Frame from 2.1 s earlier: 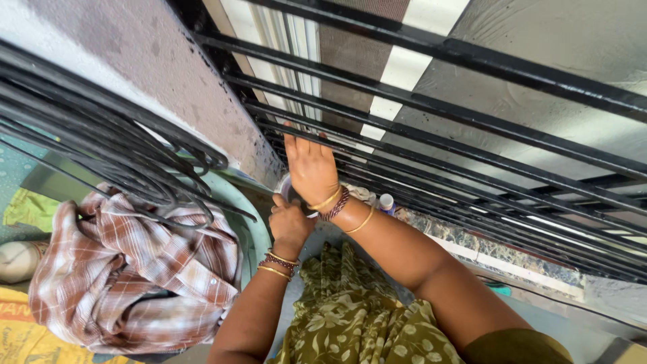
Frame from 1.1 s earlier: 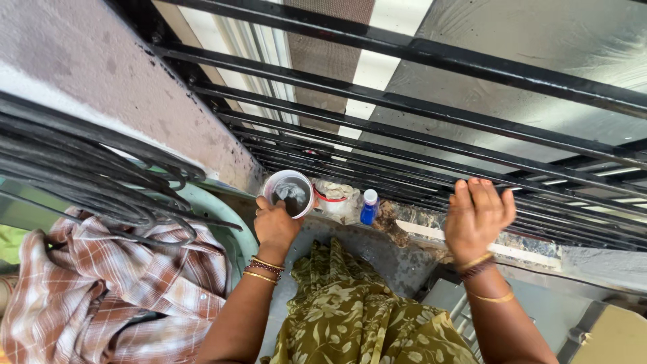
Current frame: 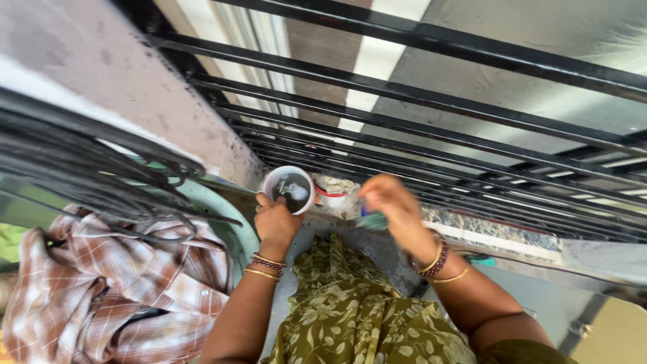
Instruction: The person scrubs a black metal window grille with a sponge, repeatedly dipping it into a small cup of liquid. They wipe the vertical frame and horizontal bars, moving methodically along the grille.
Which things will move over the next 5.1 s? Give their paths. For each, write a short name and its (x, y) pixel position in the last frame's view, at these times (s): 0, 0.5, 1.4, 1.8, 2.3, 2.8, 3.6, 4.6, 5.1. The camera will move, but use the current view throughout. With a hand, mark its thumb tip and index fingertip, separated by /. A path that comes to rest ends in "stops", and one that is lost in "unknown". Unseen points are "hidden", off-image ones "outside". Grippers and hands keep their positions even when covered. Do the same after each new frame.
small green scrub sponge: (372, 219) (349, 153) (304, 140) (287, 135) hidden hidden hidden hidden (451, 159)
right hand: (374, 194)/(365, 190) (354, 170)/(349, 159) (436, 171)/(447, 156) (274, 157)/(279, 122) (333, 148)/(333, 140) (352, 153)/(351, 145) (386, 160)/(372, 140) (233, 128)/(216, 93) (446, 156)/(441, 135)

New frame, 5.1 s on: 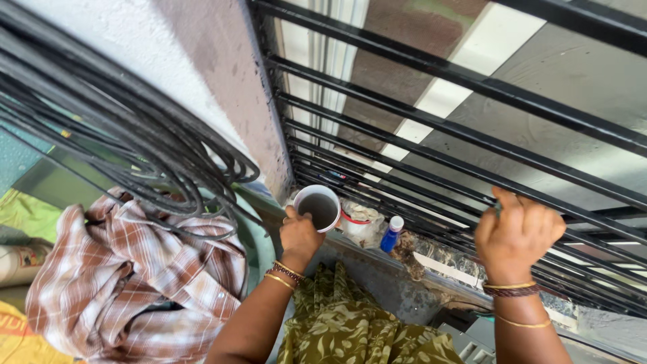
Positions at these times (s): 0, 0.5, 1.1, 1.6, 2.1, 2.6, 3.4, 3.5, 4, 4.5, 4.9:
left hand: (322, 232)/(307, 221) (319, 226)/(305, 217) (319, 225)/(304, 215) (314, 222)/(303, 210) (315, 223)/(304, 212) (318, 229)/(303, 219) (322, 233)/(304, 224) stops
right hand: (491, 203)/(490, 183) (318, 215)/(311, 210) (311, 210)/(312, 207) (299, 205)/(311, 208) (296, 204)/(300, 200) (298, 108)/(287, 74) (405, 153)/(425, 137) (363, 140)/(368, 114) (389, 125)/(395, 94) (495, 164)/(537, 149) (279, 88)/(276, 69)

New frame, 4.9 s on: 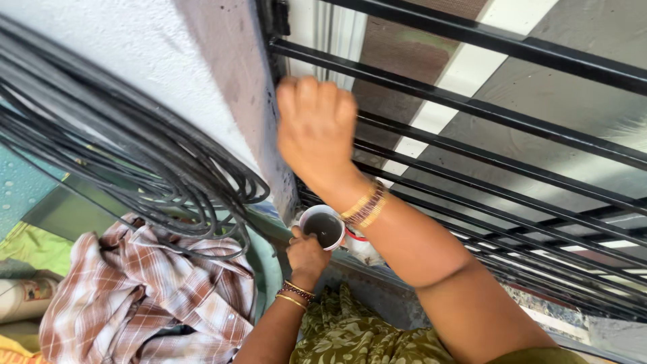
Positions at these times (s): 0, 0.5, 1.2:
right hand: (297, 109)/(295, 91) (443, 146)/(445, 130) (533, 149)/(579, 132)

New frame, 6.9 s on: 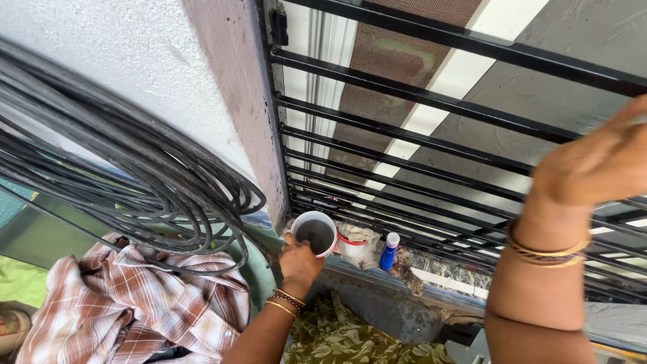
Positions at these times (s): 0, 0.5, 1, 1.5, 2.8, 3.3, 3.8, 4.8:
small green scrub sponge: hidden (324, 123) hidden hidden hidden hidden hidden (345, 202)
left hand: (320, 257)/(303, 248) (321, 254)/(304, 248) (321, 252)/(305, 245) (321, 251)/(303, 243) (322, 246)/(307, 240) (326, 249)/(307, 239) (327, 249)/(309, 241) (332, 249)/(312, 242)

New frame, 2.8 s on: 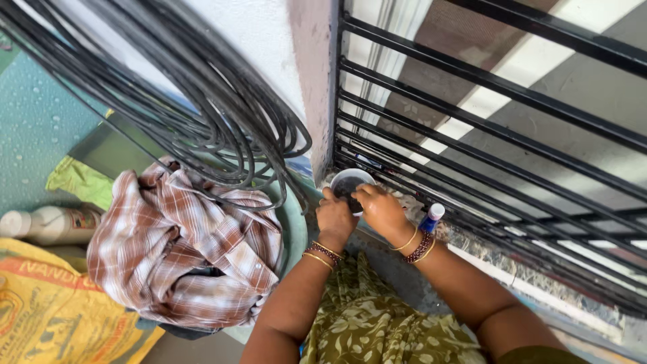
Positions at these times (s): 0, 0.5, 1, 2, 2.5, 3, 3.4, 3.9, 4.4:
small white plastic cup: (352, 191) (352, 194) (357, 195) (360, 197) (360, 198) (360, 206) (355, 214) (355, 214) (339, 229)
small green scrub sponge: hidden hidden hidden (391, 173) (512, 239) (463, 208) hidden hidden hidden
left hand: (356, 215)/(342, 205) (359, 218)/(343, 204) (361, 219)/(344, 206) (365, 220)/(347, 209) (365, 220)/(349, 210) (364, 229)/(352, 226) (352, 233)/(346, 228) (354, 237)/(344, 231) (336, 257)/(328, 248)
right hand: (366, 203)/(353, 191) (357, 148)/(355, 125) (502, 215)/(502, 208) (396, 193)/(393, 180) (510, 256)/(505, 240) (465, 225)/(463, 209) (406, 201)/(409, 185) (360, 181)/(356, 167) (372, 192)/(373, 174)

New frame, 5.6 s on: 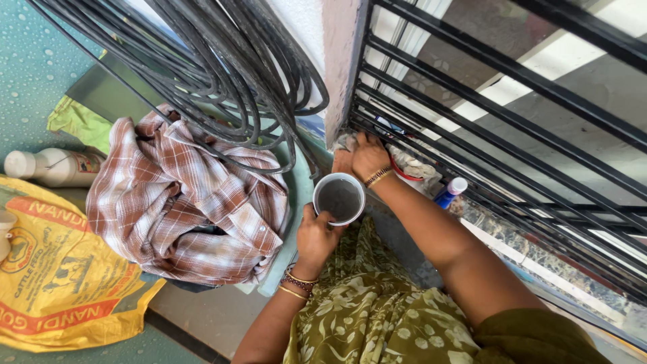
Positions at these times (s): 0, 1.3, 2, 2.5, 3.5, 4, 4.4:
small white plastic cup: (339, 199) (428, 235) (437, 236) (437, 234) (460, 233) (476, 222) (475, 220)
left hand: (345, 225)/(332, 221) (413, 262)/(407, 250) (424, 262)/(416, 252) (430, 260)/(419, 249) (443, 255)/(438, 244) (458, 245)/(456, 233) (460, 244)/(454, 229)
right hand: (356, 151)/(357, 144) (423, 245)/(415, 234) (459, 200)/(463, 183) (535, 233)/(535, 231) (548, 230)/(554, 222) (584, 257)/(586, 247) (587, 251)/(595, 244)

